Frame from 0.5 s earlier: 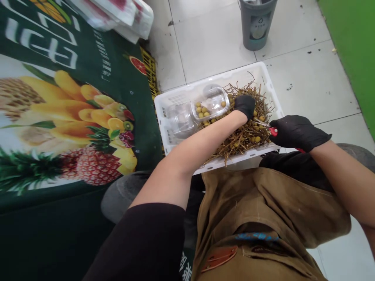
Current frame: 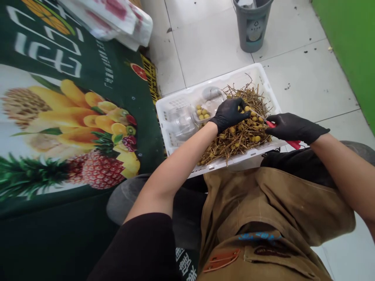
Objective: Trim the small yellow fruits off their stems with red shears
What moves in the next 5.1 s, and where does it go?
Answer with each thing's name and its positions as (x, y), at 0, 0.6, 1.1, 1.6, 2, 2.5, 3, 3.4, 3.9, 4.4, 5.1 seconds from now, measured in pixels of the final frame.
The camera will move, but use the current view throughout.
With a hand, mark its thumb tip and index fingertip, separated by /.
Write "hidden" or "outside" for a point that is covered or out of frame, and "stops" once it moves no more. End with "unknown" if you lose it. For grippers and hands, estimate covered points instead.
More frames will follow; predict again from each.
red-handled shears: (271, 125) (272, 120) (273, 119) (273, 120) (273, 126) (259, 128) (252, 128) (252, 130) (257, 135) (255, 128) (281, 104)
handful of small yellow fruits: (245, 109) (232, 105) hidden hidden hidden hidden hidden hidden hidden hidden hidden
left hand: (247, 113)/(244, 110) (234, 94)/(241, 100) (217, 100)/(214, 98) (251, 118)/(253, 114) (237, 116)/(243, 108) (233, 117)/(240, 113) (237, 114)/(242, 114) (243, 118)/(249, 115) (242, 110)/(245, 109) (246, 115)/(249, 112) unknown
right hand: (266, 130)/(267, 131) (267, 125)/(269, 129) (268, 123)/(269, 124) (267, 124)/(270, 124) (269, 130)/(271, 129) (260, 131)/(260, 129) (253, 130)/(252, 128) (256, 132)/(254, 132) (258, 135)/(260, 135) (256, 131)/(255, 131) (273, 109)/(275, 107)

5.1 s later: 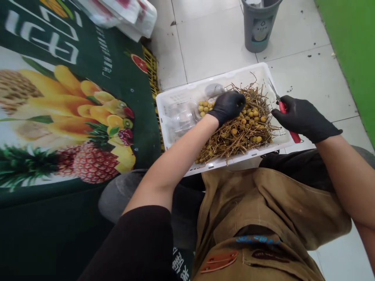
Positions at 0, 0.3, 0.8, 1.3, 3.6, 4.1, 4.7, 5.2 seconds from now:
red-handled shears: (282, 108) (286, 110) (279, 124) (267, 122) (285, 111) (287, 124) (269, 138) (276, 135)
handful of small yellow fruits: hidden hidden hidden hidden hidden (242, 125) (249, 127) (248, 112)
right hand: (274, 112)/(276, 110) (278, 115)/(282, 109) (276, 127)/(276, 120) (268, 127)/(267, 120) (278, 117)/(283, 114) (282, 133)/(282, 128) (275, 140)/(271, 135) (277, 139)/(279, 137)

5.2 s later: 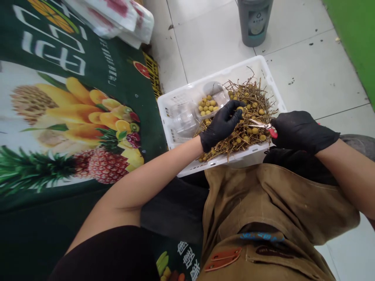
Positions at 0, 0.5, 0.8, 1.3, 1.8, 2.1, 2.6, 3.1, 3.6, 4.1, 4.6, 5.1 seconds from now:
red-handled shears: (272, 131) (283, 122) (280, 128) (279, 134) (270, 135) (273, 131) (289, 116) (286, 118) (286, 120) (282, 129) (272, 141) (273, 140)
handful of small yellow fruits: (240, 110) (241, 117) (241, 120) (241, 121) (251, 127) (244, 117) (208, 101) hidden hidden hidden hidden hidden
handful of small yellow fruits: hidden hidden hidden hidden hidden hidden hidden hidden hidden (246, 131) (253, 129) (256, 121)
left hand: (246, 109)/(246, 108) (252, 133)/(255, 129) (243, 124)/(245, 120) (238, 125)/(236, 119) (248, 129)/(247, 128) (254, 121)/(248, 118) (211, 99)/(207, 99) (245, 142)/(247, 140) (245, 141)/(248, 135) (247, 134)/(249, 126) (253, 131)/(258, 128) (256, 121)/(260, 118)
right hand: (273, 135)/(276, 132) (282, 127)/(285, 122) (279, 131)/(281, 130) (278, 143)/(277, 132) (276, 137)/(275, 137) (280, 134)/(278, 136) (292, 119)/(295, 117) (286, 122)/(288, 117) (284, 125)/(288, 121) (284, 134)/(283, 127) (276, 145)/(276, 143) (279, 148)/(279, 143)

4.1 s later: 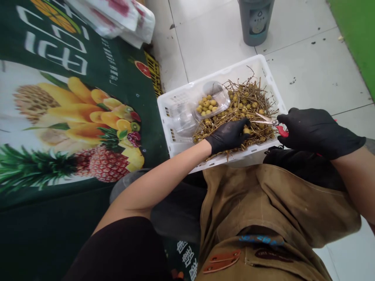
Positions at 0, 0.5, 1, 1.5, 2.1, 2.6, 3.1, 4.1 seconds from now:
red-handled shears: (281, 129) (271, 141) (272, 140) (279, 129) (288, 117) (275, 120) (291, 109) (282, 116)
handful of small yellow fruits: (246, 130) (252, 129) (254, 121) (255, 113) (256, 104) (254, 108) hidden hidden
left hand: (246, 133)/(249, 126) (251, 131)/(257, 128) (254, 121)/(259, 117) (263, 112)/(260, 109) (259, 106)/(252, 105) (256, 112)/(249, 109) unknown
right hand: (283, 134)/(282, 127) (275, 145)/(275, 143) (278, 148)/(278, 143) unknown

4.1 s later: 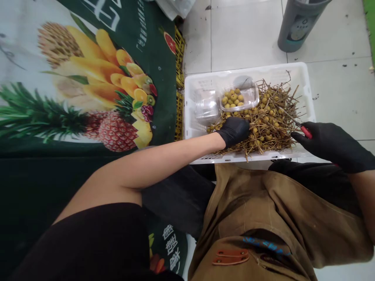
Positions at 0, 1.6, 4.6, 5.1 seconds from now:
red-handled shears: (305, 131) (315, 130) (300, 114) hidden
bunch of stems with yellow fruits: (259, 123) (263, 120) (240, 126) (240, 126)
left hand: (249, 130)/(243, 128) (258, 148)/(252, 126) (252, 124)/(250, 119) (252, 110)/(250, 111)
right hand: (291, 134)/(304, 139) (301, 132)/(310, 139) (290, 118)/(295, 120) unknown

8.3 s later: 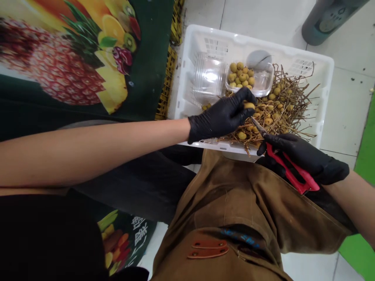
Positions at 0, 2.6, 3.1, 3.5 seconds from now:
handful of small yellow fruits: (249, 107) (217, 106) (226, 114) (232, 115)
left hand: (255, 109)/(251, 105) (230, 112)/(221, 107) (236, 102)/(226, 110) (237, 105)/(231, 115)

